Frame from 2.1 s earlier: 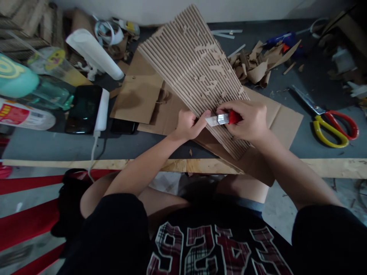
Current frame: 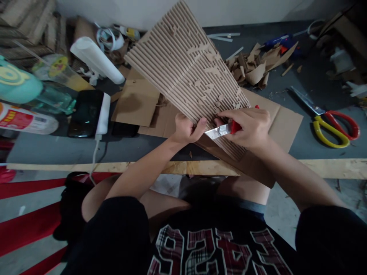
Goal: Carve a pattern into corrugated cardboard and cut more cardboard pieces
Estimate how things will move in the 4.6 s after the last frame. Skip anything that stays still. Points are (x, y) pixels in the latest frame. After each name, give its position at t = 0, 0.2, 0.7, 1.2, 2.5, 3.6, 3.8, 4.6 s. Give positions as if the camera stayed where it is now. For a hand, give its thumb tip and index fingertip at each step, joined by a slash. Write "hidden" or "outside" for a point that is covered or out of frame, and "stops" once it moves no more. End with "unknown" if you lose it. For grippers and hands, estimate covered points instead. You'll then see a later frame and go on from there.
peeled ribbed corrugated cardboard sheet: (188, 75) (190, 76) (190, 80) (192, 81) (189, 84) (196, 81) (194, 86) (199, 91)
red utility knife: (232, 128) (231, 126) (230, 123) (231, 124) (234, 122) (262, 99) (237, 117) (236, 114)
right hand: (217, 120)/(218, 118) (221, 118)/(217, 119) (220, 116)/(219, 115) (218, 117)/(219, 114) (231, 120)/(226, 115) (244, 97)/(244, 74) (227, 109)/(220, 105) (232, 111)/(219, 110)

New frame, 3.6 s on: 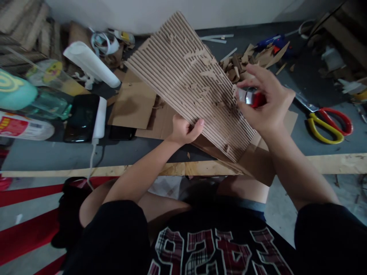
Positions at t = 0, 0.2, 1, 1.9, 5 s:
peeled ribbed corrugated cardboard sheet: (190, 82) (188, 87) (194, 92) (163, 29) hidden
red utility knife: (255, 99) (233, 117) (231, 114) (254, 90) (304, 129)
folded plain brown cardboard sheet: (255, 153) (255, 153) (255, 153) (255, 153) (187, 94)
left hand: (204, 122)/(191, 132) (206, 123)/(196, 130) (207, 125)/(194, 131) (133, 64)/(142, 83) unknown
right hand: (238, 97)/(237, 74) (222, 109)/(215, 105) (227, 111)/(214, 110) (242, 93)/(242, 84) (246, 108)/(240, 103)

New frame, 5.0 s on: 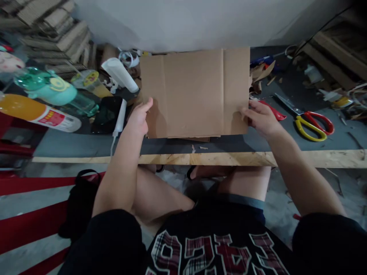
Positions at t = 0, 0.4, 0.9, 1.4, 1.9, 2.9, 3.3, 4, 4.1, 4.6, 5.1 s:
red utility knife: (273, 112) (273, 112) (273, 112) (273, 112) (266, 108) (260, 105) (245, 107) (192, 103) (189, 104) (187, 104) (188, 107)
folded plain brown cardboard sheet: (195, 93) (191, 72) (184, 99) (191, 109) (193, 123) (208, 137) (203, 135) (211, 138) stops
right hand: (240, 107)/(236, 104) (236, 111)/(237, 97) (227, 115)/(225, 112) (235, 114)/(229, 108) (227, 103)/(220, 104) (257, 110)/(262, 101) (244, 111)/(241, 104) (194, 109)/(195, 107) stops

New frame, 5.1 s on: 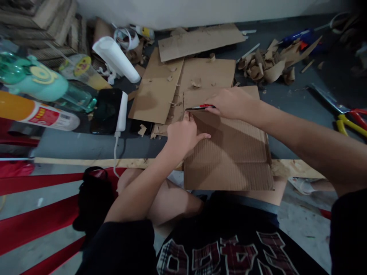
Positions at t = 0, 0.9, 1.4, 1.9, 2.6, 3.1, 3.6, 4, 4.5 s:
red utility knife: (205, 107) (206, 106) (207, 105) (211, 105) (222, 104) (232, 104) (241, 103) (248, 102) (258, 101)
right hand: (206, 108)/(207, 105) (206, 106)/(204, 106) (202, 105)/(206, 106) (210, 105)/(215, 103) (222, 107)/(224, 103) unknown

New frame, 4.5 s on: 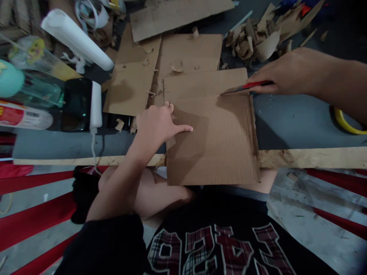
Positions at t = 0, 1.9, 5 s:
red utility knife: (250, 86) hidden (312, 77)
folded plain brown cardboard sheet: (210, 127) (210, 128) (171, 112)
left hand: (192, 129)/(171, 107) (193, 127)/(173, 106) (105, 67)/(116, 81)

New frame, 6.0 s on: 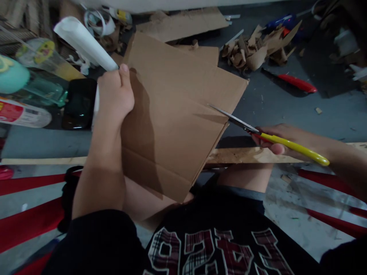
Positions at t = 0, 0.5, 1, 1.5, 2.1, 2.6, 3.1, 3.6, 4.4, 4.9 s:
folded plain brown cardboard sheet: (174, 115) (175, 117) (176, 116) (177, 118) (178, 117) (185, 118) (184, 118) (184, 122) (182, 121) (188, 121)
left hand: (119, 70)/(128, 87) (122, 74)/(131, 87) (122, 65)/(131, 84) (124, 70)/(130, 86) (126, 74)/(132, 85) (127, 79)/(135, 87) (129, 68)/(136, 88) (131, 70)/(137, 89) (128, 70)/(135, 87) (127, 70)/(136, 88)
right hand: (266, 151)/(259, 146) (267, 153)/(265, 150) (259, 148)/(264, 151) (249, 148)/(263, 153) (250, 144)/(264, 150) unknown

